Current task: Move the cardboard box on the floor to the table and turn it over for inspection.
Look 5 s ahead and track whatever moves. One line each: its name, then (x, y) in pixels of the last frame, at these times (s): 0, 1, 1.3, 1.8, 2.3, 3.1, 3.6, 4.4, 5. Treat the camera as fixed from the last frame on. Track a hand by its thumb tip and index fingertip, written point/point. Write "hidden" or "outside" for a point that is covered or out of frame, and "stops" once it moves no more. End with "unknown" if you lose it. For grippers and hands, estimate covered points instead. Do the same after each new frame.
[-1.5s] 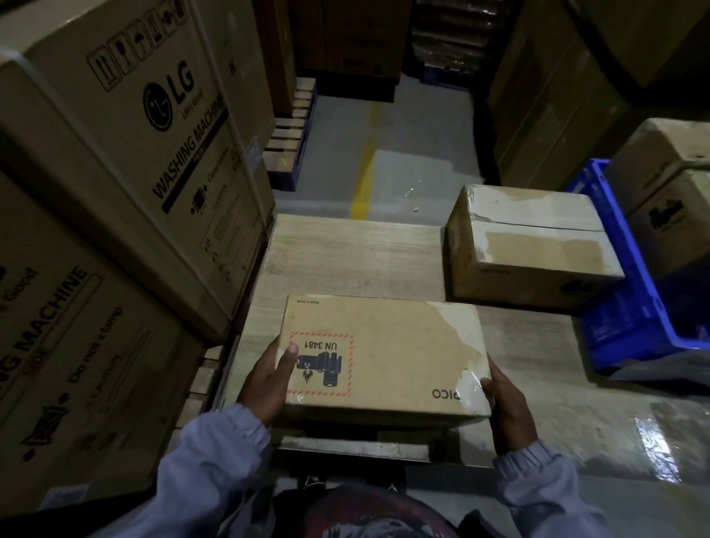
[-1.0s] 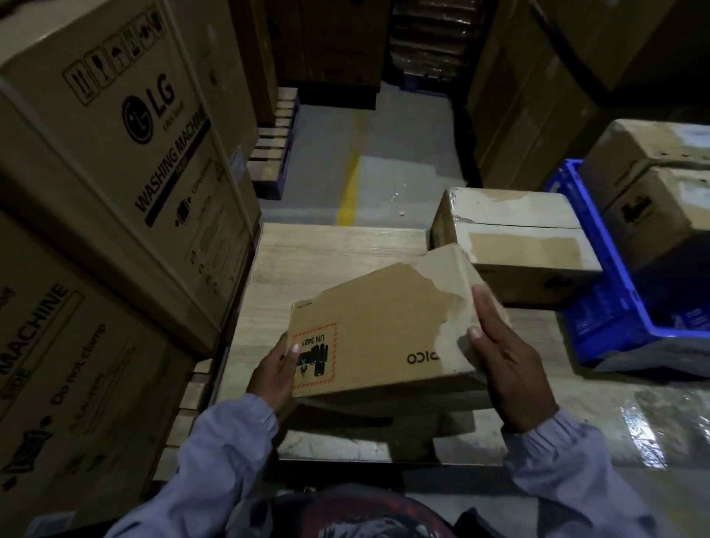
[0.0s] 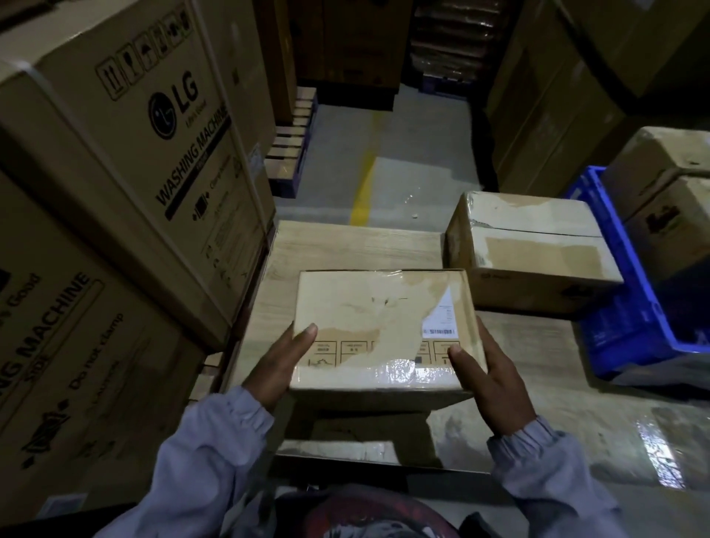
PICO cardboard box with UN 3481 label: (382, 338) (386, 342) (368, 348) (363, 359) (386, 339) (372, 348) (350, 341) (369, 361) (361, 357)
left hand: (321, 326)/(326, 322) (297, 325)/(298, 316) (277, 317)/(299, 323) (272, 353)/(287, 356) (287, 341)/(297, 359) (315, 422)/(286, 321) (287, 409)/(273, 381) (309, 368)/(303, 347) (310, 353)/(305, 333)
right hand: (454, 350)/(459, 312) (379, 401)/(404, 323) (401, 407)/(426, 335) (417, 417)/(453, 348) (446, 377)/(484, 302) (411, 409)/(432, 319) (400, 396)/(409, 369) (426, 350)/(426, 344) (404, 364)/(420, 333)

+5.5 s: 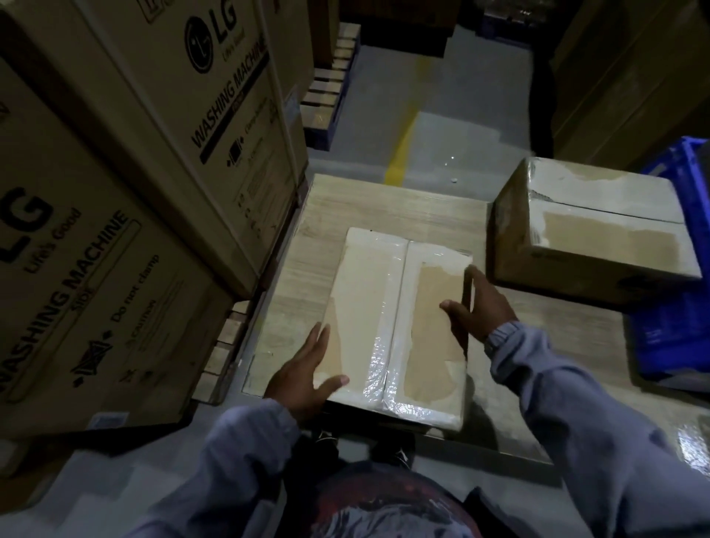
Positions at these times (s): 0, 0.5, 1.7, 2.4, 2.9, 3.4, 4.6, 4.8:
PICO cardboard box with UN 3481 label: (394, 329) (392, 331) (420, 347) (418, 346) (417, 344) (418, 346) (420, 351) (427, 331)
left hand: (346, 378)/(329, 322) (336, 401)/(327, 332) (351, 343)/(336, 328) (374, 373)/(358, 322) (380, 348)/(364, 313) (387, 315)/(375, 282) (355, 259)/(349, 270) (335, 240)/(344, 253)
right hand: (444, 305)/(460, 273) (434, 285)/(453, 253) (479, 404)/(509, 395) (437, 383)/(454, 349) (446, 363)/(457, 340) (450, 328)/(462, 304) (551, 296)/(535, 300) (574, 280)/(541, 298)

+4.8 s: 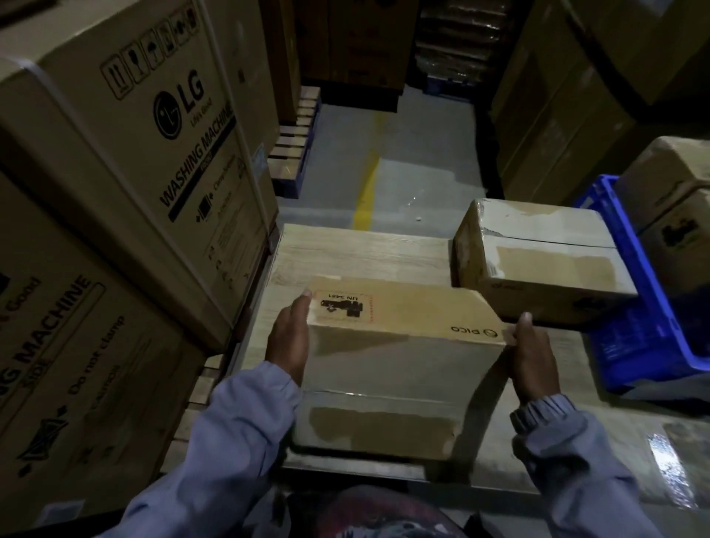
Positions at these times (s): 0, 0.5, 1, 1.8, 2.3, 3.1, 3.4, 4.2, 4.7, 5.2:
PICO cardboard box with UN 3481 label: (402, 372) (397, 353) (399, 353) (396, 354) (391, 355) (404, 394) (405, 390) (400, 397) (396, 398) (391, 398)
left hand: (306, 291)/(316, 301) (339, 348)/(312, 333) (364, 368)/(367, 336) (366, 326)/(353, 287) (332, 295)/(312, 304) (310, 370)/(299, 358) (315, 408)/(302, 402) (348, 423)/(352, 385) (356, 397)/(353, 356) (359, 362)/(351, 324)
right hand: (527, 309)/(503, 328) (482, 360)/(504, 353) (432, 370)/(431, 340) (433, 329)/(442, 294) (468, 315)/(485, 304) (510, 388)/(501, 377) (494, 430)/(500, 418) (424, 436)/(418, 400) (410, 407)/(424, 364) (418, 375)/(427, 335)

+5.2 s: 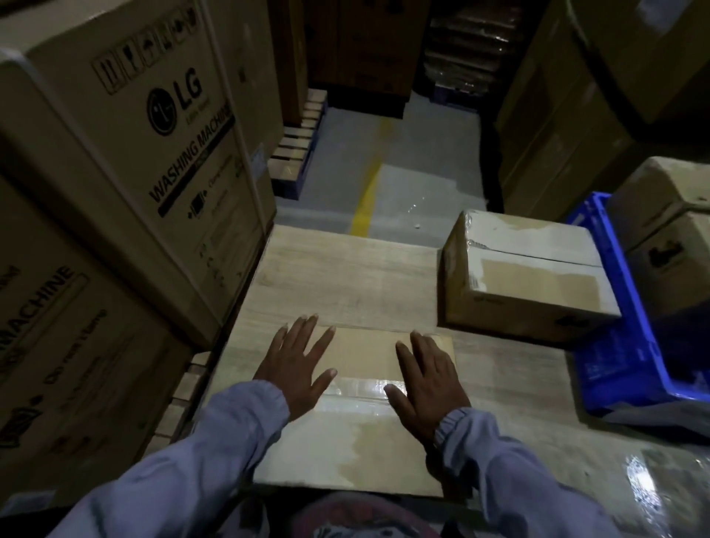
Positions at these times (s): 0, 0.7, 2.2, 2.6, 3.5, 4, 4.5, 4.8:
PICO cardboard box with UN 3481 label: (361, 407) (365, 406) (386, 369) (386, 367) (382, 366) (385, 372) (425, 345) (400, 346)
left hand: (331, 369)/(327, 330) (310, 345)/(301, 370) (349, 366)/(342, 329) (348, 364)/(339, 325) (383, 387)/(395, 351) (324, 373)/(310, 328) (342, 382)/(320, 339) (322, 356)/(308, 331)
right hand: (389, 385)/(402, 345) (434, 365)/(461, 354) (378, 380)/(387, 338) (368, 379)/(377, 339) (433, 369)/(439, 333) (474, 390)/(464, 376) (484, 349)/(490, 297) (379, 381)/(375, 325)

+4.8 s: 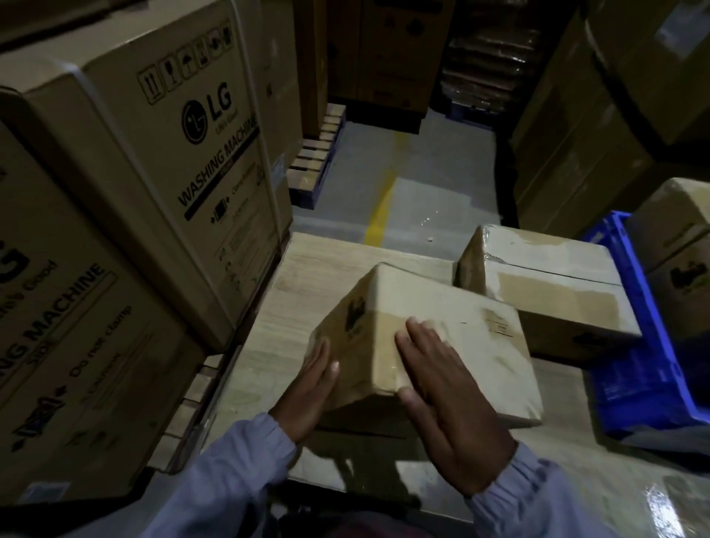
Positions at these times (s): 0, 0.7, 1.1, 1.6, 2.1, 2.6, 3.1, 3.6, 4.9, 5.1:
PICO cardboard box with UN 3481 label: (419, 353) (370, 351) (371, 351) (373, 353) (376, 356) (374, 358) (415, 351) (362, 352) (370, 364) (369, 363)
left hand: (341, 359)/(327, 335) (315, 345)/(283, 309) (338, 357)/(338, 324) (360, 348)/(356, 309) (331, 331)/(323, 293) (301, 330)/(309, 332) (330, 335)/(312, 321) (287, 310)/(270, 292) (355, 365)/(349, 325) (358, 366)/(351, 328)
right hand: (402, 384)/(399, 329) (417, 377)/(440, 331) (353, 361)/(358, 330) (388, 350)/(386, 319) (426, 345)/(438, 296) (446, 376)/(447, 329) (436, 346)/(455, 292) (413, 365)/(427, 330) (383, 374)/(387, 334) (401, 373)/(404, 338)

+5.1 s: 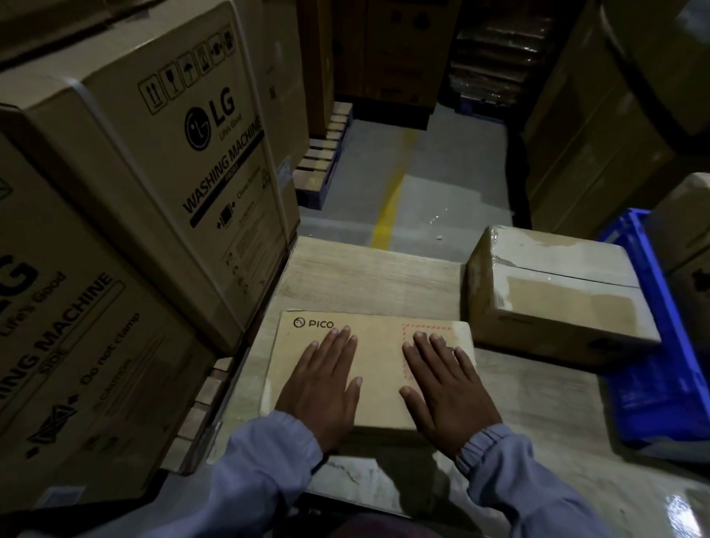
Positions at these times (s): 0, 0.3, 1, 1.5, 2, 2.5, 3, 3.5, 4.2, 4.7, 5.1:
PICO cardboard box with UN 3481 label: (372, 375) (374, 377) (377, 377) (436, 359) (390, 369) (360, 369) (359, 369) (355, 370) (360, 373) (359, 373) (372, 367)
left hand: (360, 379)/(353, 338) (387, 399)/(394, 354) (305, 379)/(292, 344) (333, 399)/(321, 368) (304, 342)/(310, 312) (289, 361)/(284, 328) (311, 366)/(309, 329) (333, 349)/(326, 305) (332, 337)/(312, 290) (285, 321)/(303, 330) (272, 302)/(311, 312)
right hand: (405, 386)/(408, 348) (434, 375)/(460, 330) (476, 383)/(457, 371) (470, 356)/(469, 305) (388, 385)/(384, 339) (348, 403)/(357, 351) (350, 385)/(351, 342) (376, 362)/(380, 316) (397, 358)/(403, 311) (414, 342)/(419, 331) (442, 321)/(442, 322)

